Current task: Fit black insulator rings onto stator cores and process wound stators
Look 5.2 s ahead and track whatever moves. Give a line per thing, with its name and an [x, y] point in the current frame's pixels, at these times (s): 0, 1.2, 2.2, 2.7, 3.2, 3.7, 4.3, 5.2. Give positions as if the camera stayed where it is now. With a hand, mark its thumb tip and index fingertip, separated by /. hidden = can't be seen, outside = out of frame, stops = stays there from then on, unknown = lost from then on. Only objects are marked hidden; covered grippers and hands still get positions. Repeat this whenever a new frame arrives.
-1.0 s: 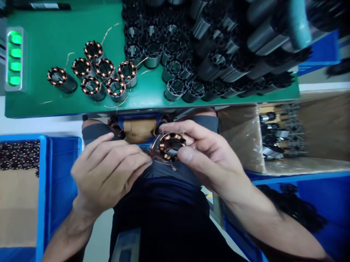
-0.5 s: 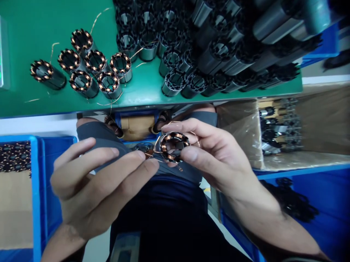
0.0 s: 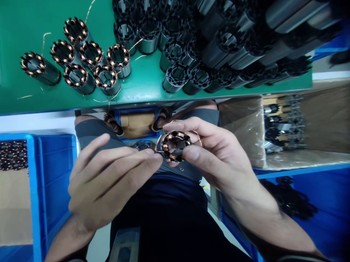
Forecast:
copper-wound stator: [175, 146] [169, 168] [161, 169] [151, 163] [151, 158] [150, 155] [148, 166] [159, 178]
right hand: [175, 149]/[162, 129] [166, 178]/[156, 146] [156, 173]/[160, 163] [165, 179]/[170, 151] [156, 174]/[162, 166] [163, 161]/[170, 163] [150, 167]/[153, 152] [164, 171]/[174, 180]

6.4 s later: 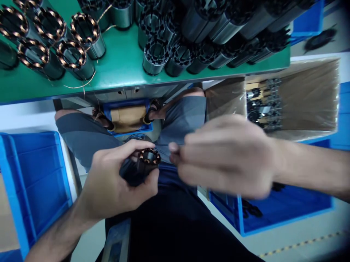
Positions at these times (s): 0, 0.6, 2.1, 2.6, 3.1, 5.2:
copper-wound stator: [141, 164] [151, 168] hidden [99, 158] [108, 164] outside
blue-handled wire cutters: hidden hidden outside [166, 155] [149, 164] hidden
left hand: [152, 169]/[158, 155] [157, 175]/[160, 158] unknown
right hand: [157, 169]/[196, 169] [165, 188]/[204, 189] outside [161, 162]/[146, 150] [150, 174]/[118, 151] unknown

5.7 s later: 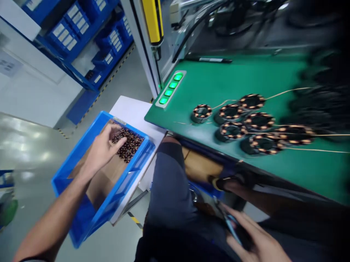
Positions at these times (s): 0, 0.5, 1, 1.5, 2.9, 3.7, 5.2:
copper-wound stator: [201, 114] [199, 105] [257, 229] [245, 222] [95, 142] [105, 147] hidden
copper-wound stator: [230, 133] [230, 133] [230, 133] [230, 133] [230, 133] [230, 133] [254, 220]
blue-handled wire cutters: hidden [261, 242] outside outside [241, 208] [236, 218] outside
left hand: [129, 140]/[124, 131] [218, 121]/[208, 120] [285, 249]/[270, 243] [270, 243]/[252, 234] [101, 145]/[97, 144] [116, 142]/[113, 144] [289, 243]/[265, 232]

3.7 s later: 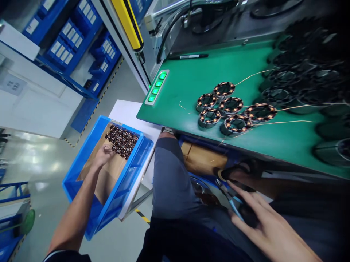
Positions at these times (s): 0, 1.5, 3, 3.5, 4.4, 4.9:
copper-wound stator: [209, 119] [230, 190] [229, 174] [101, 146] hidden hidden
copper-wound stator: [206, 103] [206, 103] [206, 103] [206, 103] [204, 101] [223, 179]
blue-handled wire cutters: [233, 201] [285, 233] [254, 198] [243, 196] [229, 194] [264, 213]
left hand: [117, 143]/[115, 146] [258, 205]/[238, 198] [245, 177]/[232, 177] [105, 141]/[101, 146] [213, 105]/[207, 104] [246, 194]/[235, 191]
right hand: [232, 206]/[226, 184] [268, 232]/[247, 197] [241, 200]/[237, 174] unknown

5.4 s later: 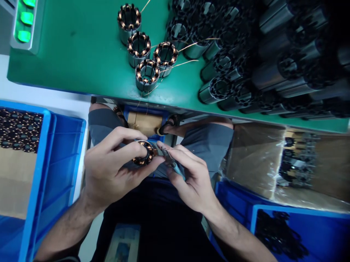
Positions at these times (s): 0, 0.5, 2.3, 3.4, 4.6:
copper-wound stator: [142, 153] [146, 142] outside hidden hidden
copper-wound stator: [147, 77] [147, 77] [147, 77] [139, 155] [147, 146]
blue-handled wire cutters: [172, 162] [167, 148] hidden [176, 170] [164, 160]
left hand: [160, 159]/[153, 160] [151, 142]/[147, 144] outside [156, 157]/[148, 158] [158, 146]/[153, 149]
right hand: [168, 165]/[152, 145] [166, 155]/[160, 133] unknown

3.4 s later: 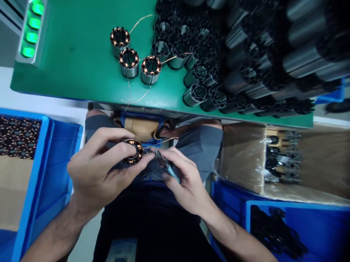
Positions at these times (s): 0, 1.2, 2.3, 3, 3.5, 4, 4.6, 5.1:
copper-wound stator: [132, 152] [139, 144] outside hidden hidden hidden hidden hidden
copper-wound stator: [129, 63] [129, 63] [129, 63] [129, 63] [124, 129] [132, 155] [136, 140] [140, 141]
blue-handled wire cutters: [168, 167] [156, 158] [145, 152] [139, 160] [167, 161] [164, 163] [168, 154] [157, 156]
left hand: [148, 155]/[140, 155] [148, 142]/[145, 148] outside [50, 79]/[31, 34] [136, 128]/[130, 133] [148, 157]/[137, 160] [146, 149]/[138, 150] [151, 144]/[143, 149]
right hand: [164, 172]/[149, 152] [154, 160]/[147, 137] [144, 157]/[141, 134] [140, 170]/[133, 142] [164, 170]/[152, 150] [163, 173]/[146, 147] [162, 162]/[152, 136] [155, 161]/[147, 138]

